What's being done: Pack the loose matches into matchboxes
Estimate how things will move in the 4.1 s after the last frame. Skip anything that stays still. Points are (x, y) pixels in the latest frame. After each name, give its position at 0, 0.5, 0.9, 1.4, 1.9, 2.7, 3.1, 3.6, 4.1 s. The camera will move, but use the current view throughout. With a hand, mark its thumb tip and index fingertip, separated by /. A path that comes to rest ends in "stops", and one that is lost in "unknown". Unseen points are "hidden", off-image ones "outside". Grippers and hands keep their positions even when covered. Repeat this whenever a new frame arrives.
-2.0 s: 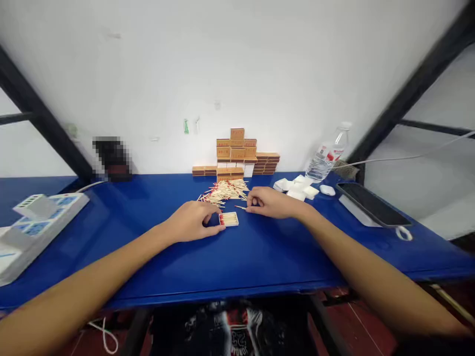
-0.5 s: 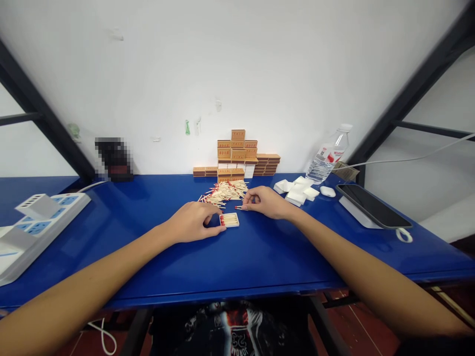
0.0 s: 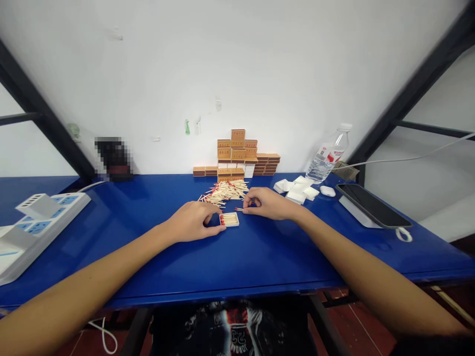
red-tipped match: (240, 210) (237, 208) (229, 217) hidden hidden hidden hidden hidden hidden
few red-tipped matches: hidden hidden hidden hidden (244, 201) (241, 193) (233, 205) (226, 207) (226, 209)
right hand: (244, 211)/(246, 211) (243, 205)/(245, 208) (235, 217)/(235, 220) (251, 195)/(252, 197) (246, 202)/(249, 205) (244, 194)/(238, 196) (232, 202)/(235, 202) (228, 206)/(231, 208) (228, 210)/(231, 212)

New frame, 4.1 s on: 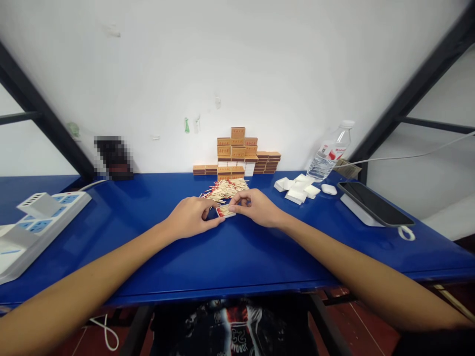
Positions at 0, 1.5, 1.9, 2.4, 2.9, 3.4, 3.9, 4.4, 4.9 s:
right hand: (228, 208)/(231, 210) (245, 194)/(249, 194) (246, 195)/(249, 198) (246, 197)/(245, 198) (246, 197)/(243, 198) (243, 194)/(240, 193) (242, 195)/(239, 197) (241, 194)/(241, 194) (244, 187)/(241, 191)

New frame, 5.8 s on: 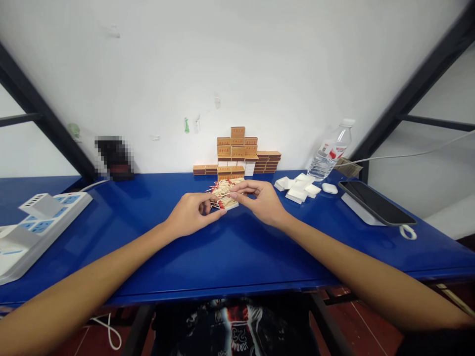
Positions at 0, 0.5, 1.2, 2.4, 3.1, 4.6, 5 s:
white matchbox tray full of matches: (228, 203) (226, 200) (227, 203) (230, 218) (228, 214) stops
left hand: (224, 211)/(221, 204) (223, 209)/(219, 202) (224, 211)/(221, 203) (226, 224)/(223, 216) (225, 221)/(222, 212) (224, 219)/(222, 211) (222, 219)/(219, 213)
right hand: (230, 195)/(231, 193) (232, 193)/(232, 193) (233, 200)/(233, 201) (249, 193)/(252, 193) (244, 198)/(246, 201) (289, 152)/(289, 155) (284, 157)/(288, 160)

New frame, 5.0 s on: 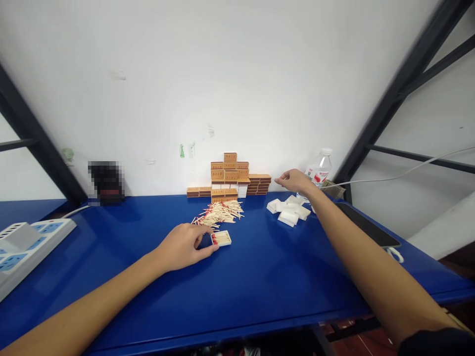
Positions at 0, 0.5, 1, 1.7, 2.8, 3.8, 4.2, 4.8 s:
white matchbox tray full of matches: (221, 238) (222, 239) (216, 227) (216, 222) (209, 227) hidden hidden hidden
brown matchbox sleeve: (265, 176) (265, 176) (270, 171) (231, 215) (214, 225) (216, 234) (194, 189) (202, 185)
left hand: (216, 247)/(214, 240) (217, 248)/(215, 241) (212, 234)/(207, 232) (214, 233)/(212, 224) (217, 237)/(213, 212) (223, 251)/(221, 222) (201, 194)/(194, 187) (201, 189)/(199, 184)
right hand: (276, 181)/(280, 184) (273, 176)/(277, 181) (271, 167)/(275, 178) (234, 209)/(243, 220) (220, 234)/(211, 207) (221, 226)/(212, 221) (233, 213)/(230, 212) (235, 217)/(235, 223)

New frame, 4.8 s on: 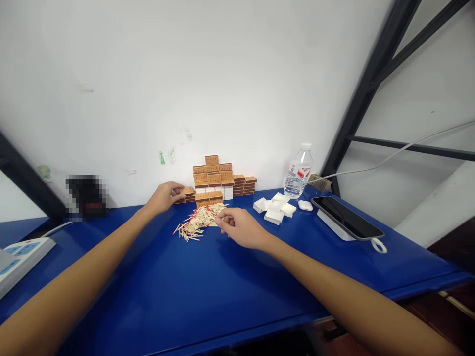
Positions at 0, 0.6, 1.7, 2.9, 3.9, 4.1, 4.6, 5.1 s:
brown matchbox sleeve: (187, 191) (180, 194) (177, 198) stops
pinch of red-tipped matches: hidden hidden hidden hidden (210, 227) (209, 241) (211, 251) (211, 250)
left hand: (185, 195)/(185, 190) (186, 186)/(186, 188) (179, 220)/(184, 219) (219, 274)/(215, 258) (208, 259)/(206, 242) (208, 258)/(203, 249) stops
right hand: (217, 221)/(218, 228) (222, 214)/(224, 224) (255, 203)/(261, 194) (193, 227)/(196, 224) (215, 227)/(217, 231) (215, 242)/(217, 246) (218, 250)/(218, 252) (216, 249)/(214, 250)

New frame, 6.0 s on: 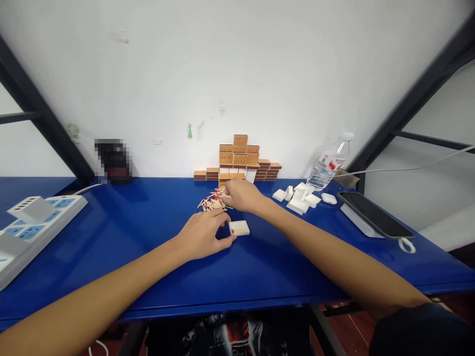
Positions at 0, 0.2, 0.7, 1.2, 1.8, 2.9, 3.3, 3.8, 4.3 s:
pinch of red-tipped matches: hidden hidden (228, 191) (243, 197) (234, 220) hidden hidden hidden hidden
red-tipped match: hidden hidden hidden hidden hidden (232, 209) (233, 220) hidden hidden
right hand: (224, 196)/(229, 195) (226, 198)/(228, 194) (232, 195)/(234, 195) (245, 199)/(247, 203) (236, 223)/(236, 227) (233, 209)/(239, 214) (236, 221)/(238, 224) (248, 201)/(255, 205) (255, 199)/(252, 201)

